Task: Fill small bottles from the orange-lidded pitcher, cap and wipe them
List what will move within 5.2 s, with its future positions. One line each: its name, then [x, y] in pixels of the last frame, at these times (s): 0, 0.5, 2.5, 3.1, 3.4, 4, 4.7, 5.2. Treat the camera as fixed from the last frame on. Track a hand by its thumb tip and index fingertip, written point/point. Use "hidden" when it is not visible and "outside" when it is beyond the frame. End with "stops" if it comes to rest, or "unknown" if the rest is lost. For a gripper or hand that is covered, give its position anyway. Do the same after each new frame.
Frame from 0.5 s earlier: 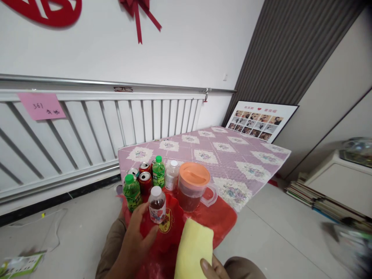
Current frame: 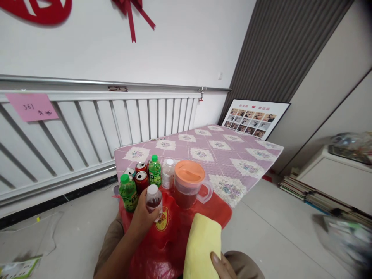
small white-capped bottle of dark drink: [154, 202] [151, 209] [148, 201] [151, 209] stops
folded yellow cloth: hidden [187, 218] [153, 220] [169, 199] [167, 218] [167, 226] [168, 223] [165, 216]
left hand: [157, 206]/[150, 188] [153, 216]/[149, 194] [152, 208]/[152, 195] [154, 215]/[150, 192] [152, 216]/[150, 193] [156, 214]/[148, 194] [155, 213]/[149, 192] [154, 211]/[146, 192]

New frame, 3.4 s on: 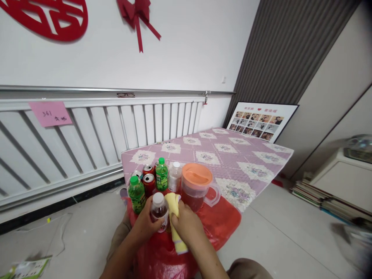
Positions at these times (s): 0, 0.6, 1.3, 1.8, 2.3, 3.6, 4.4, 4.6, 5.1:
folded yellow cloth: [175, 221] [175, 229] [177, 226] [173, 218] [171, 218] [173, 221] [171, 219] [174, 228] [171, 219]
right hand: [176, 214]/[176, 203] [175, 218]/[178, 204] [174, 216]/[176, 200] [169, 219]/[178, 199] [173, 222]/[177, 197] stops

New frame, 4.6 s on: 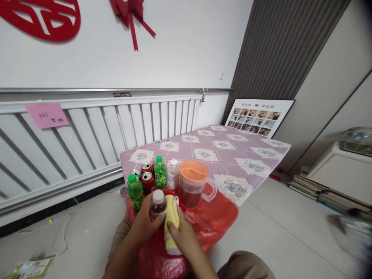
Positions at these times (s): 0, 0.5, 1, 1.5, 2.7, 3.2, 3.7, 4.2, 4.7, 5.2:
folded yellow cloth: [172, 223] [169, 214] [168, 215] [172, 224] [168, 217] [167, 219] [169, 221] [170, 225] [169, 225] [168, 219]

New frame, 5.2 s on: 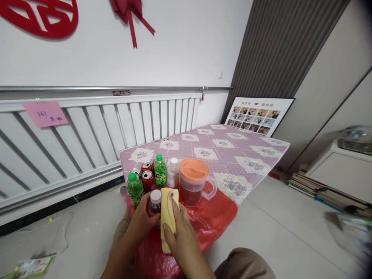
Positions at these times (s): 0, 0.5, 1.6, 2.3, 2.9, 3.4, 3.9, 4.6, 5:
small white-capped bottle of dark drink: [155, 205] [156, 206] [155, 194] [157, 206] [155, 204] [155, 205] [155, 205] [156, 206] [157, 207]
folded yellow cloth: [169, 217] [170, 217] [159, 219] [164, 191] [168, 220] stops
right hand: [170, 225]/[172, 197] [174, 228]/[170, 199] [172, 242]/[159, 207] [171, 200]/[163, 183] [171, 228]/[173, 202] [173, 223]/[172, 197] [172, 224]/[174, 201] stops

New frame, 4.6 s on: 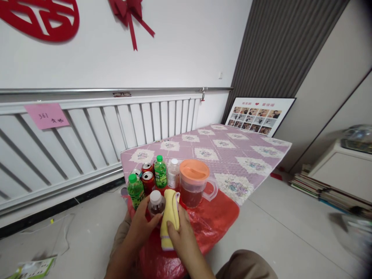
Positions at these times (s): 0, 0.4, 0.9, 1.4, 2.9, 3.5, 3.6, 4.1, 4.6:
left hand: [157, 213]/[153, 194] [156, 214]/[152, 195] [158, 213]/[151, 194] [159, 212]/[150, 196] [158, 218]/[151, 199] [158, 221]/[155, 194] [159, 217]/[153, 194] [159, 214]/[150, 194] [158, 214]/[149, 197]

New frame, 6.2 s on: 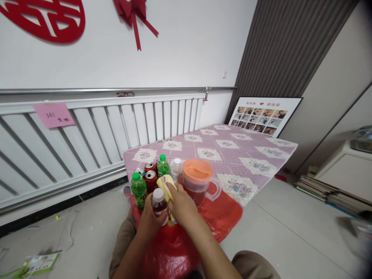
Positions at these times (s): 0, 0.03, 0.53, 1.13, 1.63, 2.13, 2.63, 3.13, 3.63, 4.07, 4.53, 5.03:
folded yellow cloth: [167, 190] [167, 191] [171, 212] [172, 210] [170, 213] [170, 214] [172, 215] [169, 208] [171, 211] [167, 214] [168, 219] [175, 209]
right hand: [172, 202]/[166, 183] [172, 202]/[166, 183] [176, 225]/[170, 199] [175, 221]/[171, 196] [175, 224]/[169, 199] [175, 228]/[168, 200] [174, 219]/[171, 200] [173, 213]/[171, 190] [174, 221]/[170, 197] [171, 234]/[163, 204] [173, 237]/[165, 208] [180, 213]/[176, 193]

